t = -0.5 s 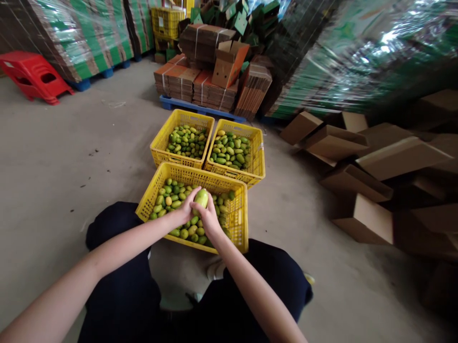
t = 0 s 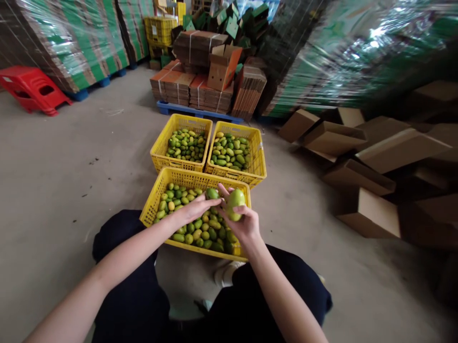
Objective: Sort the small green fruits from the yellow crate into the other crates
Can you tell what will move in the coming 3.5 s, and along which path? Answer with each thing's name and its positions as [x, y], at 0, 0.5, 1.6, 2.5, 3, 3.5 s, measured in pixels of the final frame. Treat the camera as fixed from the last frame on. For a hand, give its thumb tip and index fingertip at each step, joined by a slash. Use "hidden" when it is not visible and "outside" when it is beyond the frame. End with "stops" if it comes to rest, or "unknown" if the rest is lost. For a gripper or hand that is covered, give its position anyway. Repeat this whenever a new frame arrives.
large yellow-green mango: [235, 204] [223, 196] [223, 201] [224, 203] [223, 203] [230, 201]
small dark green mango: [212, 194] [208, 191] [197, 192] [199, 192] [204, 192] [212, 183]
left hand: [223, 200]/[223, 194] [213, 199]/[215, 187] [196, 180]/[205, 186] [202, 178]/[206, 186] [207, 182]/[206, 182] [212, 185]/[210, 180]
right hand: [234, 209]/[231, 194] [216, 202]/[221, 188] [224, 186]/[221, 192] [220, 192]/[222, 196] [223, 190]/[221, 194] [230, 187]/[229, 191]

